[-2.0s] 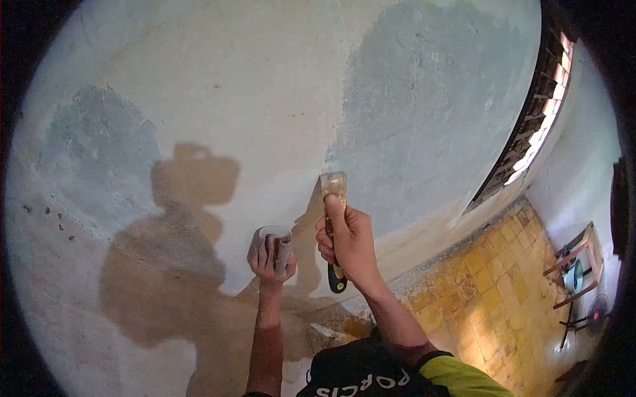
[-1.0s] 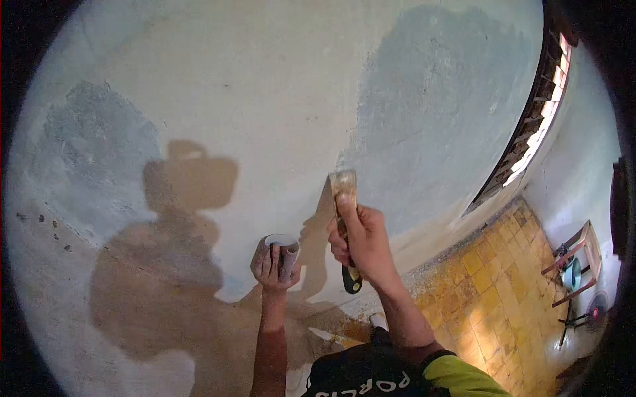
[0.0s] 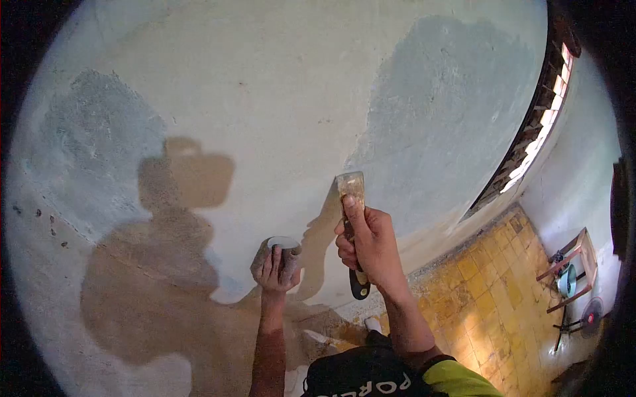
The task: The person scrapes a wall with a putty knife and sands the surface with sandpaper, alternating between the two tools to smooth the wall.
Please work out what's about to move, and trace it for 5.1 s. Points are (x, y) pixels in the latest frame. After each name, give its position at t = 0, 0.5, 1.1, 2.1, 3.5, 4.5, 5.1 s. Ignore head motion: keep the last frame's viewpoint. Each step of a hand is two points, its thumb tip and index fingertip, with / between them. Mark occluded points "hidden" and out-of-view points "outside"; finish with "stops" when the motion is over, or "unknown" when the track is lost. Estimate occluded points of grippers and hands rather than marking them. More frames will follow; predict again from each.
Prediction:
putty knife with black and yellow handle: (354, 228) (347, 238) (355, 221) (356, 233) (362, 221) (378, 216) (369, 319)
folded sandpaper sheet: (283, 256) (281, 257) (276, 257) (277, 256) (277, 256) (276, 256) (302, 296)
left hand: (291, 265)/(286, 250) (291, 263)/(286, 251) (289, 262)/(286, 248) (290, 263)/(286, 249) (289, 265)/(286, 252) (287, 266)/(286, 250) (314, 312)/(304, 288)
right hand: (351, 198)/(344, 233) (346, 202)/(335, 239) (361, 180)/(342, 219) (362, 179)/(339, 209) (368, 161)/(344, 195) (380, 145)/(360, 186) (365, 303)/(361, 307)

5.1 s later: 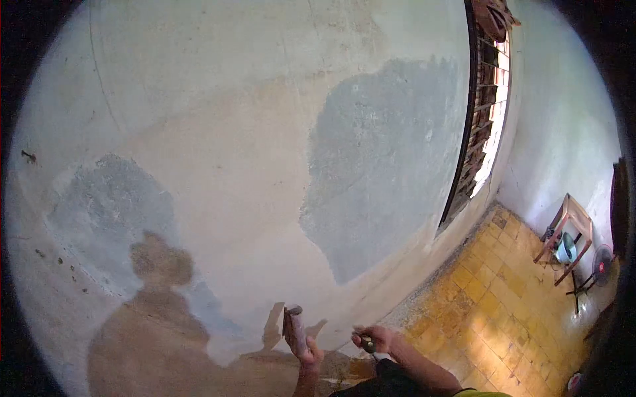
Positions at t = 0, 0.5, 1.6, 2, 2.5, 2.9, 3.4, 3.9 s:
putty knife with black and yellow handle: (365, 341) (383, 329) (346, 267) (343, 267) (363, 307) (362, 270) (361, 265) (355, 317)
folded sandpaper sheet: (294, 328) (313, 333) (337, 363) (314, 348) (305, 352) (313, 351) (317, 352) (348, 331)
left hand: (307, 339)/(295, 320) (324, 338)/(310, 323) (348, 360)/(330, 353) (331, 356)/(316, 345) (317, 361)/(305, 351) (325, 359)/(311, 350) (331, 360)/(317, 350) (357, 342)/(338, 329)
right hand: (358, 328)/(355, 333) (379, 325)/(373, 326) (354, 274)/(344, 252) (350, 277)/(343, 254) (374, 319)/(372, 303) (374, 279)/(376, 268) (375, 269)/(378, 261) (368, 321)/(365, 313)

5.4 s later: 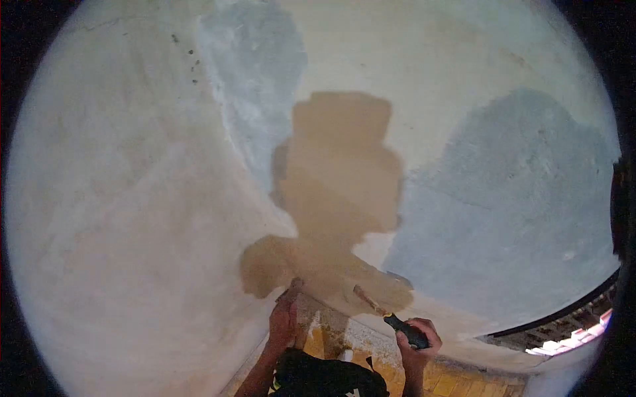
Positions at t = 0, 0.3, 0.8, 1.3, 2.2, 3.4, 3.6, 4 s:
putty knife with black and yellow handle: (389, 317) (381, 318) (224, 240) (226, 200) (229, 240) (359, 320) (350, 310) (399, 280)
folded sandpaper sheet: (292, 293) (273, 305) (238, 291) (231, 285) (241, 286) (343, 306) (309, 274) (281, 283)
left hand: (294, 307)/(295, 290) (283, 318)/(279, 300) (237, 301)/(244, 288) (227, 291)/(237, 278) (234, 298)/(243, 289) (330, 322)/(344, 305) (305, 293)/(310, 277) (274, 299)/(270, 288)
right hand: (400, 331)/(408, 321) (359, 317)/(372, 312) (223, 252)/(219, 232) (202, 208)/(210, 200) (218, 238)/(225, 234) (351, 323)/(364, 324) (357, 324)/(372, 324) (397, 302)/(412, 311)

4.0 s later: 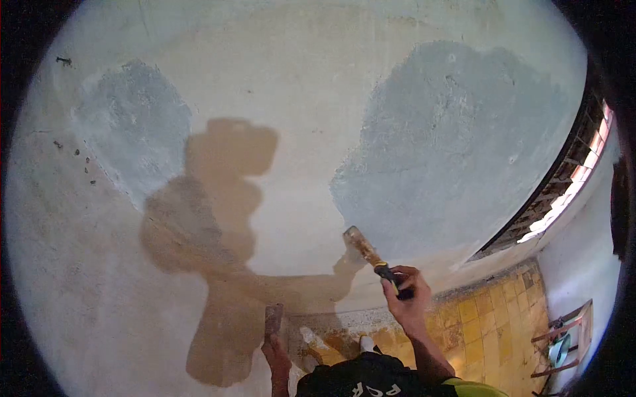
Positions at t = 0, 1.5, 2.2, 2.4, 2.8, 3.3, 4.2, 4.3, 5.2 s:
putty knife with black and yellow handle: (378, 264) (363, 253) (363, 261) (369, 264) (363, 256) (364, 253) (362, 250) (361, 248) (345, 348)
folded sandpaper sheet: (272, 324) (297, 241) (298, 242) (297, 242) (297, 242) (295, 242) (297, 240) (296, 240) (357, 331)
left hand: (277, 341)/(266, 334) (300, 252)/(308, 238) (298, 252)/(305, 237) (298, 255)/(302, 235) (298, 256)/(299, 236) (298, 255)/(300, 236) (299, 254)/(301, 233) (299, 257)/(302, 235) (324, 322)/(347, 326)
right hand: (387, 282)/(405, 282) (357, 270)/(362, 244) (356, 274)/(365, 249) (360, 276)/(369, 251) (355, 271)/(363, 244) (356, 270)/(362, 243) (352, 263)/(362, 238) (350, 263)/(360, 236) (346, 361)/(347, 350)

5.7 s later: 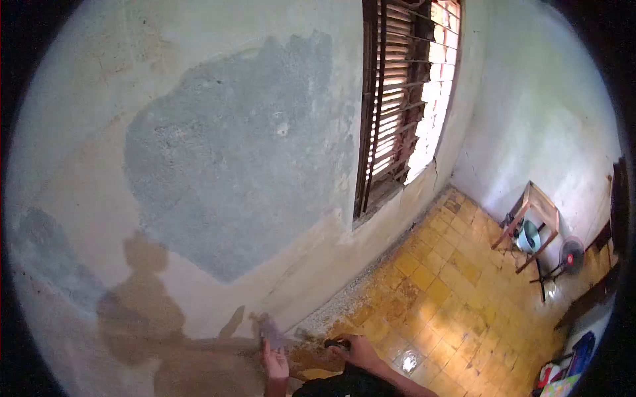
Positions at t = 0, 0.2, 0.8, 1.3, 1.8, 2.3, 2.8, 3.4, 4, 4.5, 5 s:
putty knife with black and yellow handle: (326, 342) (361, 320) (315, 314) (235, 305) (232, 321) (253, 346) (262, 342) (197, 226) (147, 184) (184, 230) (168, 242)
folded sandpaper sheet: (270, 332) (267, 339) (280, 383) outside (229, 374) (232, 349) (240, 335) (202, 351) (222, 364) (216, 363) (213, 371)
left hand: (264, 341)/(268, 336) (261, 344)/(261, 341) (285, 380)/(275, 380) (270, 394)/(263, 396) (236, 374)/(228, 368) (240, 354)/(236, 344) (222, 329)/(225, 321) (202, 351)/(197, 339) (217, 365)/(217, 354) (213, 364)/(211, 358) (212, 367)/(209, 357)
right hand: (329, 352)/(334, 345) (365, 330)/(367, 324) (311, 326)/(313, 320) (229, 317)/(229, 311) (226, 328)/(229, 323) (264, 326)/(264, 329) (263, 349)/(269, 339) (213, 251)/(202, 227) (165, 202)/(149, 178) (195, 253)/(177, 223) (179, 263)/(153, 229)

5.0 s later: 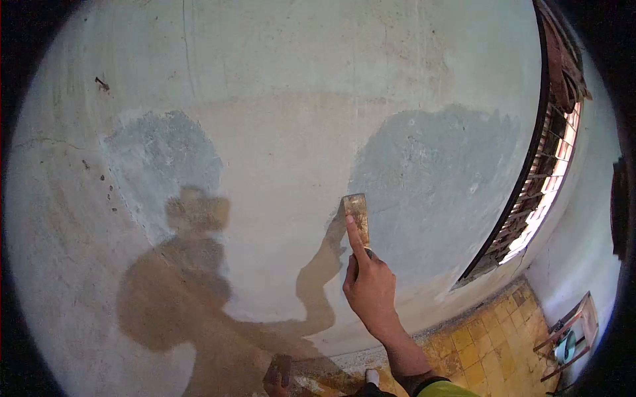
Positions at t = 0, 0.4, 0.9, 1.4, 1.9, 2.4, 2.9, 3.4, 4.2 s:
putty knife with black and yellow handle: (361, 241) (358, 247) (354, 242) (354, 247) (356, 244) (357, 241) (354, 247) (352, 244) (349, 249)
folded sandpaper sheet: (279, 370) (277, 365) (275, 346) (277, 261) stops
left hand: (282, 367)/(282, 356) (277, 364)/(273, 357) (278, 357)/(274, 348) (289, 269)/(280, 248) (290, 273)/(285, 253) stops
right hand: (356, 265)/(354, 222) (351, 272)/(355, 225) (344, 267)/(351, 219) (345, 271)/(351, 221) (348, 271)/(354, 219) (350, 266)/(354, 216) (346, 273)/(352, 223) (341, 268)/(351, 221) (333, 258)/(348, 223)

